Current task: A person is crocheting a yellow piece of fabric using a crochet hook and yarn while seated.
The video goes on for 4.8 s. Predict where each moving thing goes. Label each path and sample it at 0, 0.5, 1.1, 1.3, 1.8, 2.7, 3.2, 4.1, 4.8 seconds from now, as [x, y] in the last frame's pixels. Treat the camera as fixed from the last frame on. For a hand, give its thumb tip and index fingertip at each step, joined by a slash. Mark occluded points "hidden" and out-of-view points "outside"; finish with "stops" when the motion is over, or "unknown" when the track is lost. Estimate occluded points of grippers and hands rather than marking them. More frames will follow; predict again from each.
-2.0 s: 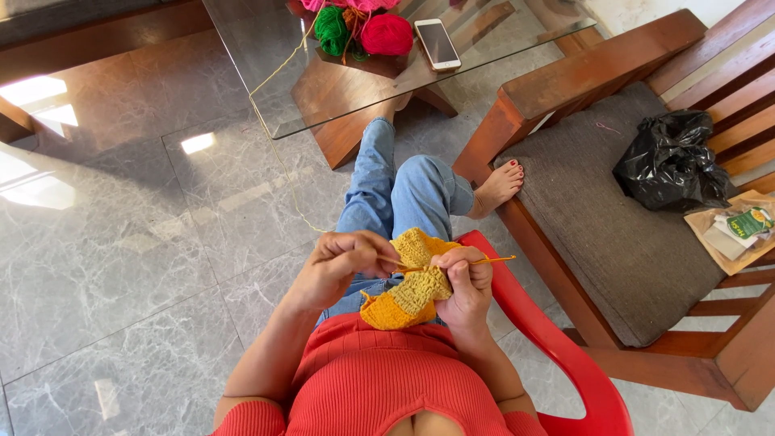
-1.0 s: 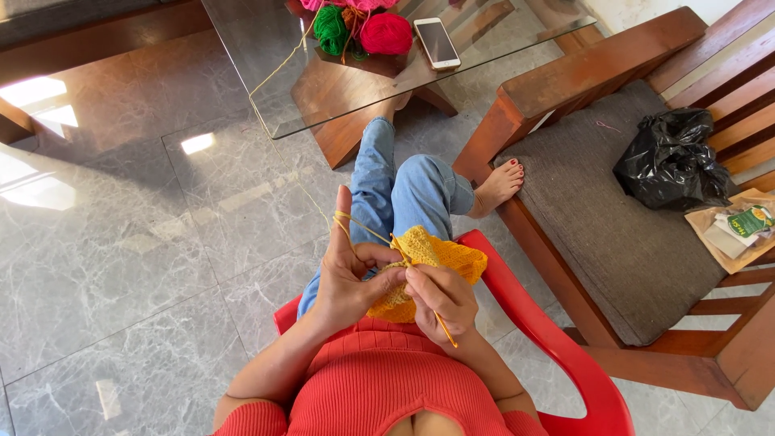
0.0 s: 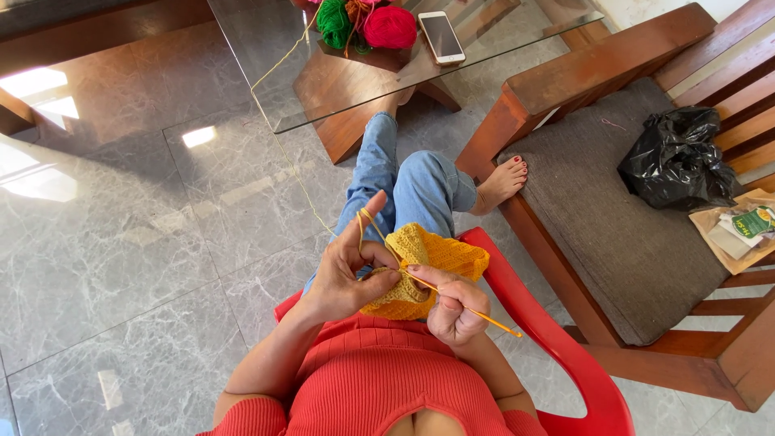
yellow crocheted fabric with working yarn: [419, 266] [416, 273] [411, 275] [411, 278] [409, 274] [409, 276] [405, 278] [419, 268] [415, 273]
orange crochet hook: [460, 303] [455, 282] [457, 285] [460, 289] [467, 286] [445, 294] [456, 254] [449, 303] [457, 299]
left hand: [399, 278]/[380, 195] [414, 275]/[391, 198] [405, 271]/[373, 195] [403, 271]/[377, 199] [389, 284]/[408, 225] [412, 272]/[393, 204] [408, 276]/[404, 221] [397, 268]/[405, 238] [406, 276]/[405, 233]
right hand: [450, 301]/[442, 285] [451, 278]/[436, 271] [444, 281]/[432, 266] [449, 284]/[435, 270] [474, 287]/[454, 281] [425, 271]/[421, 262] [469, 252]/[452, 249] [424, 292]/[421, 282] [455, 293]/[444, 280]

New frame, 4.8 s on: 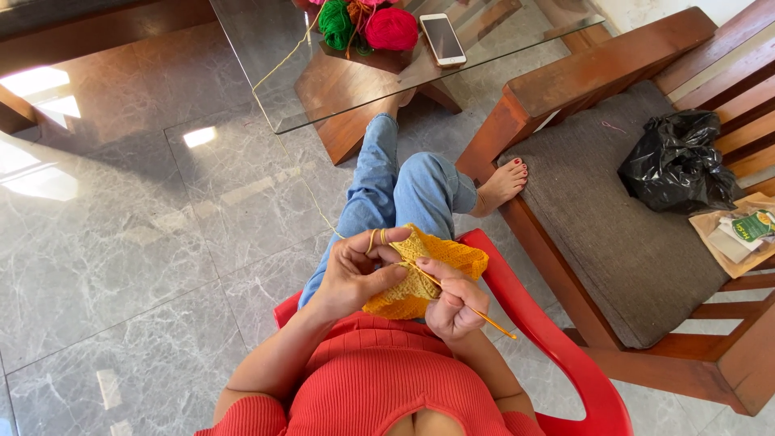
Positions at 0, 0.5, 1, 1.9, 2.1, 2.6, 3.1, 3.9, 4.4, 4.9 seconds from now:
yellow crocheted fabric with working yarn: [415, 274] [413, 276] [410, 280] [417, 296] [416, 296] [415, 295] [418, 296] [413, 280] stops
orange crochet hook: [458, 299] [469, 271] [451, 260] [458, 273] [457, 280] [459, 279] [459, 274] [460, 277] [472, 286] [450, 288]
left hand: [406, 276]/[405, 233] [400, 269]/[402, 254] [408, 275]/[405, 251] [382, 254]/[403, 252] [392, 245]/[391, 229] [395, 312]/[373, 188] [400, 335]/[386, 201] [415, 288]/[379, 201] [406, 284]/[405, 222] [412, 273]/[390, 217]
right hand: [456, 294]/[445, 280] [479, 263]/[464, 265] [450, 252]/[438, 255] [474, 265]/[458, 269] [468, 272]/[452, 280] [469, 273]/[454, 277] [468, 269]/[450, 269] [463, 275]/[443, 267] [480, 286]/[464, 280] [429, 275]/[423, 267]

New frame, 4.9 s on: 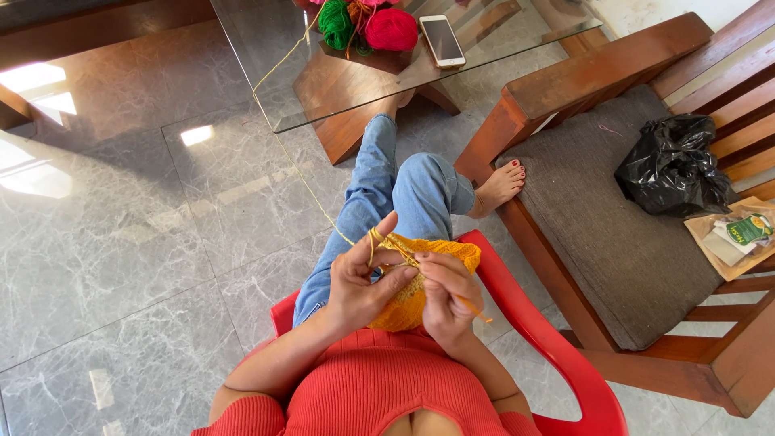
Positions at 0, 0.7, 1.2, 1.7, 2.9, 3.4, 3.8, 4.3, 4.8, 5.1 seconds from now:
yellow crocheted fabric with working yarn: [412, 283] [408, 284] [405, 288] [407, 291] [413, 284] [412, 281] [411, 278] [415, 276] [421, 264] [412, 282]
orange crochet hook: [449, 288] [466, 284] [468, 279] [448, 277] [466, 268] [468, 261] [472, 273] [461, 305] [432, 310] [451, 304]
left hand: [412, 273]/[391, 217] [401, 271]/[395, 220] [388, 294]/[408, 257] [414, 281]/[409, 232] [418, 280]/[410, 224] [416, 280]/[412, 236] [410, 283]/[411, 250] [404, 272]/[404, 240] [421, 280]/[409, 226] [413, 280]/[407, 231]
right hand: [428, 275]/[423, 267] [463, 280]/[448, 268] [481, 282]/[458, 280] [445, 274]/[428, 270] [478, 270]/[461, 264] [485, 260]/[470, 257] [483, 273]/[468, 269] [450, 297]/[445, 286] [412, 295]/[414, 285] [438, 297]/[432, 282]

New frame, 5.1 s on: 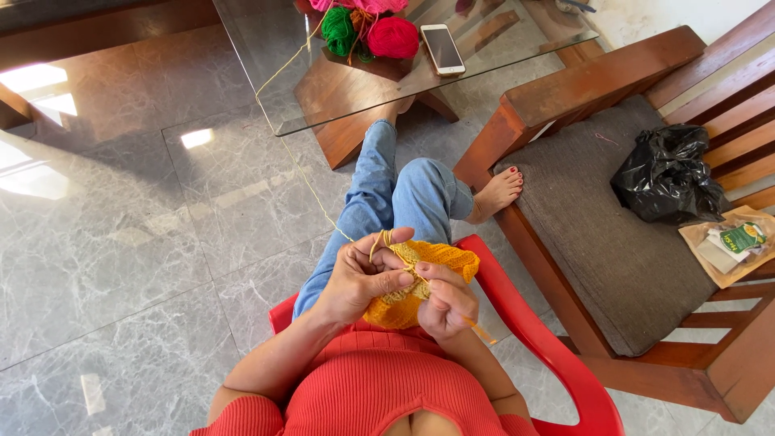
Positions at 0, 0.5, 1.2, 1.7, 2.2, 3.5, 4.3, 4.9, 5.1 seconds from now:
orange crochet hook: [451, 305] [468, 274] [436, 298] [461, 280] [467, 272] [467, 281] [461, 281] [469, 292] [466, 275]
left hand: [413, 281]/[407, 233] [406, 277]/[397, 263] [410, 273]/[371, 206] [413, 282]/[376, 199] [401, 291]/[398, 219] [399, 277]/[392, 222] [394, 309]/[421, 252] [396, 298]/[410, 240] [404, 295]/[412, 245]
right hand: [437, 298]/[431, 284] [475, 271]/[463, 274] [413, 277]/[412, 267] [465, 276]/[448, 270] [482, 270]/[462, 272] [466, 281]/[449, 273] [471, 279]/[451, 277] [472, 295]/[454, 287] [476, 275]/[457, 274]

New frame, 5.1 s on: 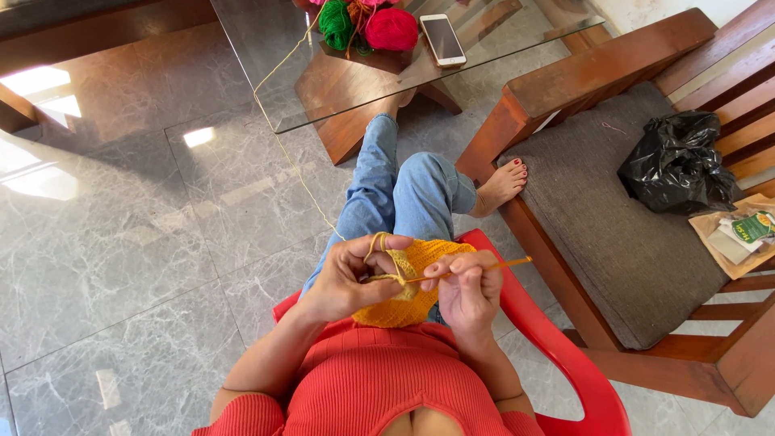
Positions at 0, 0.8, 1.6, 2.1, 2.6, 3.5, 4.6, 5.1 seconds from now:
orange crochet hook: [466, 271] [471, 263] [450, 281] [440, 308] [468, 280] [450, 273] [464, 285] [455, 267]
left hand: [404, 292]/[411, 241] [373, 266]/[359, 290] [406, 286]/[377, 198] [421, 293]/[388, 205] [403, 282]/[391, 217] [419, 283]/[403, 228] [402, 276]/[397, 228] [397, 279]/[397, 258]
right hand: [476, 270]/[457, 270] [489, 254]/[471, 259] [456, 279]/[437, 274] [419, 295]/[416, 285] [472, 279]/[455, 271] [454, 270]/[435, 268] [463, 279]/[451, 267] [470, 264]/[450, 264]

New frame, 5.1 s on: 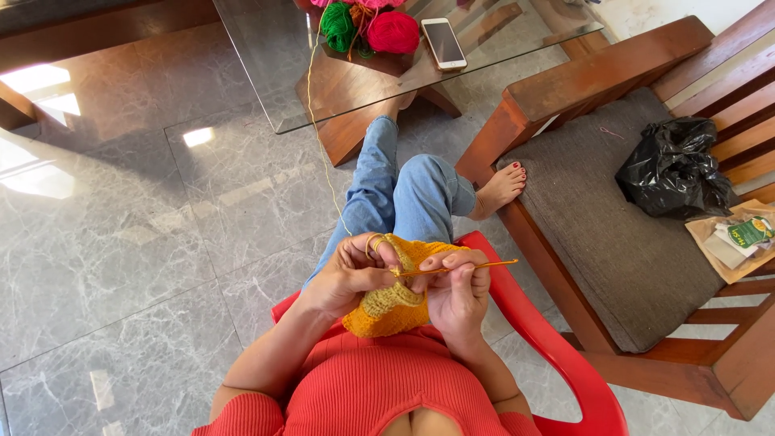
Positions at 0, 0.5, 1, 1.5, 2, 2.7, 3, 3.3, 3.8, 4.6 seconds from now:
yellow crocheted fabric with working yarn: [400, 293] [406, 295] [446, 248] [445, 287] [390, 250] [355, 217] [348, 203] [350, 202] [351, 208] [355, 217]
orange crochet hook: [455, 269] [452, 257] [527, 239] [570, 243] [481, 183] [461, 201] [480, 195] [490, 196] [475, 216] [496, 204]
left hand: [398, 280]/[398, 259] [410, 277]/[398, 212] [453, 270]/[436, 202] [453, 250]/[475, 166] [442, 218]/[435, 159] [450, 209]/[436, 141] [439, 211]/[448, 151] [437, 212]/[452, 157] [440, 197]/[436, 153] [437, 211]/[454, 171]
right hand: [471, 265]/[450, 266] [474, 253]/[456, 253] [525, 234]/[515, 219] [560, 230]/[534, 221] [489, 176]/[475, 175] [489, 194]/[474, 189] [495, 188]/[481, 190] [498, 191]/[482, 194] [463, 208]/[460, 200] [506, 200]/[491, 201]

